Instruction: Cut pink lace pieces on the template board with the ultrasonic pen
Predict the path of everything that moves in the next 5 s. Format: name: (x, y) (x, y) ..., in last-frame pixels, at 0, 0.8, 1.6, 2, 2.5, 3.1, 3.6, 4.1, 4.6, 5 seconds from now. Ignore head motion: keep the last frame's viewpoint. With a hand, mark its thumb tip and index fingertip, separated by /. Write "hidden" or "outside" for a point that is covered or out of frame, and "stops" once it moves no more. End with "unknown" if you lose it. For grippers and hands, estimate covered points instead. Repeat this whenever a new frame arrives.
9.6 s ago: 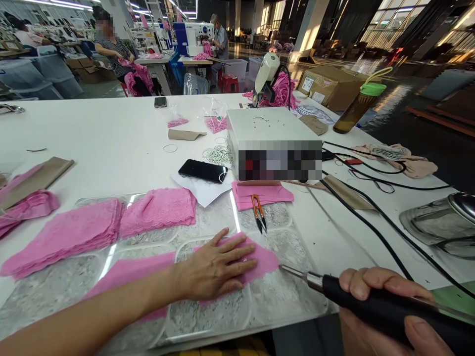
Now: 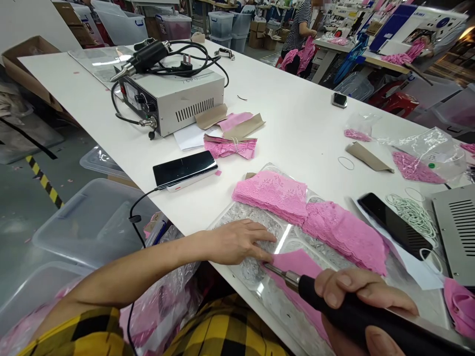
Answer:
black ultrasonic pen with metal tip: (367, 318) (384, 310) (454, 327) outside (471, 332) (465, 326) (448, 321) (433, 320) (440, 324) outside
left hand: (254, 247)/(270, 261) (243, 248)/(264, 258) (246, 249)/(267, 261) (262, 267)/(280, 272) (262, 268)/(279, 272) (261, 269)/(278, 273) (260, 271)/(277, 275) (259, 272)/(276, 277) (257, 271)/(277, 277) (282, 268)/(303, 272)
right hand: (376, 324)/(370, 306) (381, 308)/(378, 291) (442, 312)/(438, 296) (438, 305)/(438, 290) (436, 304)/(436, 290) (425, 297)/(425, 290) (419, 300)/(416, 286) (416, 302)/(411, 289) (415, 300)/(413, 289) outside

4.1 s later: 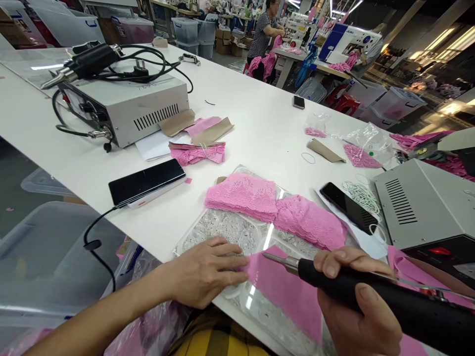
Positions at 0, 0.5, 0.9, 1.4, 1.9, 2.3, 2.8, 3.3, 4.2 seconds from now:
black ultrasonic pen with metal tip: (371, 294) (376, 297) (450, 332) (459, 327) outside outside outside outside outside
left hand: (233, 280)/(251, 282) (232, 280)/(252, 282) (256, 271)/(276, 270) (265, 267)/(279, 263) (261, 265)/(278, 262) (262, 264)/(279, 261) (261, 263)/(281, 260) (322, 297)/(323, 286) (326, 300)/(328, 289)
right hand: (359, 281)/(355, 269) (358, 279)/(355, 269) (419, 304)/(416, 290) (410, 294)/(413, 286) (435, 310)/(433, 297) (450, 322)/(443, 308) outside outside outside

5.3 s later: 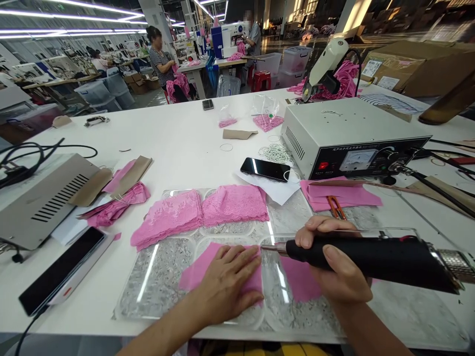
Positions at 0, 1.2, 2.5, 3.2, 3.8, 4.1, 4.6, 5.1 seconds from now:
black ultrasonic pen with metal tip: (356, 257) (353, 254) (345, 269) (347, 274) (341, 282) (371, 274) (468, 238) (404, 242)
left hand: (264, 297)/(262, 261) (264, 295)/(265, 264) (265, 314)/(267, 294) (262, 339)/(266, 316) (262, 339)/(267, 319) (268, 335)/(271, 315) (301, 301)/(302, 281) (303, 308)/(301, 282)
right hand: (326, 245)/(322, 232) (319, 243)/(317, 234) (330, 266)/(322, 251) (336, 272)/(324, 256) (331, 286)/(318, 271) (363, 268)/(349, 253) (425, 227)/(417, 215) (372, 234)/(364, 224)

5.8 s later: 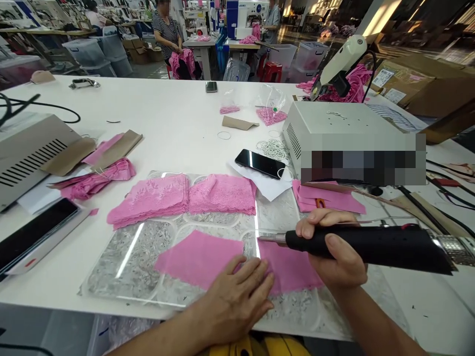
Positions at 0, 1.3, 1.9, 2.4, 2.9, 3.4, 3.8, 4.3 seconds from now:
black ultrasonic pen with metal tip: (355, 244) (384, 264) (390, 264) (454, 261) (408, 257) (413, 253) (444, 258) (447, 257)
left hand: (274, 302)/(275, 277) (274, 316)/(274, 301) (275, 315)/(276, 298) (266, 268)/(272, 252) stops
right hand: (328, 233)/(326, 226) (363, 263)/(346, 249) (372, 260)/(358, 248) (417, 249)/(416, 239) (373, 242)/(370, 234) (375, 239)/(373, 231) (406, 244)/(402, 236) (408, 243)/(407, 234)

